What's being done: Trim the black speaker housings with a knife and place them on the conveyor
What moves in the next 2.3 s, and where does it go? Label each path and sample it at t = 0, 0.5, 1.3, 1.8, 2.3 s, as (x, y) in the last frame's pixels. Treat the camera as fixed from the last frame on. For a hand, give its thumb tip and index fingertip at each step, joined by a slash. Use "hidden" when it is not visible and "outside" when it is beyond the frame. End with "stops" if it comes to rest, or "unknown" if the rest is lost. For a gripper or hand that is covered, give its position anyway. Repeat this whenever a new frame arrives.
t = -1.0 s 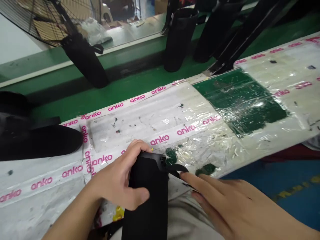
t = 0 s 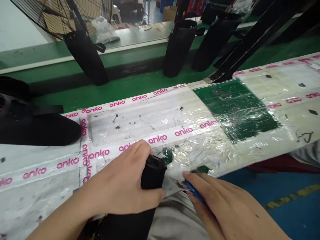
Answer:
black speaker housing: (138, 203) (140, 193) (142, 188) (140, 203) (138, 200)
blue utility knife: (193, 190) (173, 178) (167, 175) (177, 178) (233, 154)
left hand: (157, 188)/(150, 167) (154, 188)/(150, 161) (154, 186)/(152, 161) (160, 187)/(152, 164) (144, 195)/(152, 159)
right hand: (200, 197)/(182, 178) (186, 180)/(168, 165) (179, 185)/(163, 165) (199, 195)/(173, 176) (220, 150)/(222, 159)

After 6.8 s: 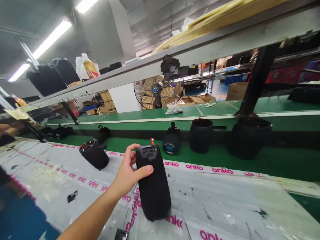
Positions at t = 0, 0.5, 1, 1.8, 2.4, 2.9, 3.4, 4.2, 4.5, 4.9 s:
black speaker housing: (153, 181) (177, 237) outside outside outside outside outside outside outside outside
left hand: (153, 164)/(140, 147) (167, 213)/(170, 175) outside outside outside outside outside outside outside outside

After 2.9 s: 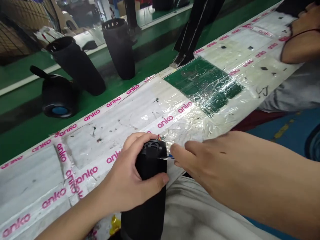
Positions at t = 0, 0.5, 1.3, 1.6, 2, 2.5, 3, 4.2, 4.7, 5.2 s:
black speaker housing: (146, 192) (148, 188) (142, 185) (142, 180) (142, 179) (141, 188) (140, 189) (143, 192) (163, 190) (165, 186)
blue utility knife: (171, 157) (221, 159) (169, 159) (169, 158) (175, 154) (180, 136) (173, 151) hidden (192, 180) (177, 165)
left hand: (165, 169)/(159, 137) (159, 162)/(147, 140) (152, 190)/(150, 148) (152, 191)/(154, 149) (149, 189)/(158, 150) (151, 188)/(156, 152) (152, 189)/(157, 153) (154, 188)/(153, 151) (160, 186)/(151, 144) (169, 181)/(149, 165)
right hand: (199, 162)/(183, 160) (220, 162)/(209, 153) (195, 159)/(169, 148) (196, 157)/(169, 147) (191, 151)/(170, 147) (191, 133)/(172, 136) (188, 145)/(169, 146) unknown

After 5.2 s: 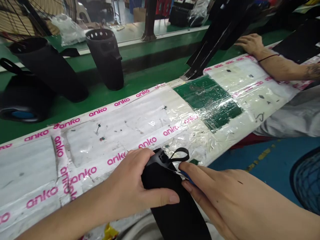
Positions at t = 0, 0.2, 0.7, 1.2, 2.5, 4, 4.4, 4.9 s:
black speaker housing: (173, 198) (171, 195) (170, 191) (169, 190) (164, 202) (143, 205) (142, 199) (145, 202)
blue utility knife: (186, 177) (184, 177) (183, 175) (181, 174) (177, 168) (177, 179) (170, 178) (168, 176)
left hand: (178, 193)/(155, 173) (175, 189)/(155, 169) (174, 190)/(155, 167) (173, 190)/(154, 167) (164, 194)/(155, 170) (148, 199)/(143, 170) (148, 196)/(141, 168) (152, 197)/(142, 168)
right hand: (204, 183)/(183, 182) (204, 189)/(183, 188) (187, 185)/(176, 169) (198, 180)/(176, 168) (186, 168)/(181, 170) (182, 179)/(170, 171) (185, 176)/(167, 168) (184, 180)/(167, 170)

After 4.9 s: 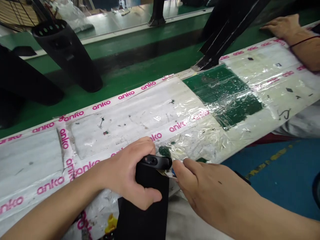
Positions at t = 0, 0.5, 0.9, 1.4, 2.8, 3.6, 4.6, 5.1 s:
black speaker housing: (147, 200) (146, 209) (147, 206) (147, 204) (146, 200) (150, 205) (160, 197) (161, 194)
blue utility knife: (173, 173) (208, 176) (176, 174) (174, 171) (176, 174) (171, 164) (181, 168) (179, 160)
left hand: (155, 194)/(145, 165) (159, 196)/(145, 166) (161, 198)/(146, 166) (162, 196)/(145, 171) (158, 206)/(147, 167) (164, 201)/(146, 168) (168, 205)/(161, 167) (168, 202)/(166, 164)
right hand: (190, 179)/(172, 168) (210, 177)/(198, 176) (189, 174)/(176, 169) (195, 176)/(177, 171) (186, 171)/(174, 167) (182, 165)/(181, 172) (191, 165)/(178, 160) (183, 160)/(179, 164)

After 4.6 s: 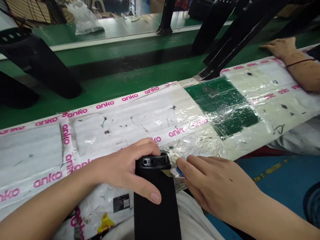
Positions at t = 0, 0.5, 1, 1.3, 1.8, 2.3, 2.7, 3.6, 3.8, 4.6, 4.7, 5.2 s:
black speaker housing: (157, 199) (158, 195) (161, 212) (147, 217) (152, 210) (149, 203) (149, 201) (143, 208) (144, 206) (144, 200) (145, 201) (144, 212)
blue utility knife: (178, 172) (176, 165) (174, 159) (199, 182) (179, 180) (170, 174) (166, 176) (171, 172) (169, 172) (169, 170) (169, 168) (194, 157)
left hand: (164, 206)/(160, 169) (164, 204)/(164, 167) (170, 199)/(160, 167) (169, 202)/(146, 177) (165, 213)/(154, 167) (163, 209)/(155, 165) (161, 208)/(155, 167) (149, 209)/(153, 167) (147, 208)/(152, 167) (147, 211)/(151, 168) (149, 210)/(151, 168) (147, 214)/(154, 153)
right hand: (188, 170)/(176, 165) (180, 164)/(177, 168) (177, 162)/(178, 165) (195, 180)/(186, 175) (183, 181)/(174, 174) (185, 173)/(171, 170) (195, 183)/(174, 176) (174, 173)/(171, 170) (172, 171)/(168, 169) (174, 168)/(169, 171) (172, 168)/(169, 173) (196, 158)/(190, 154)

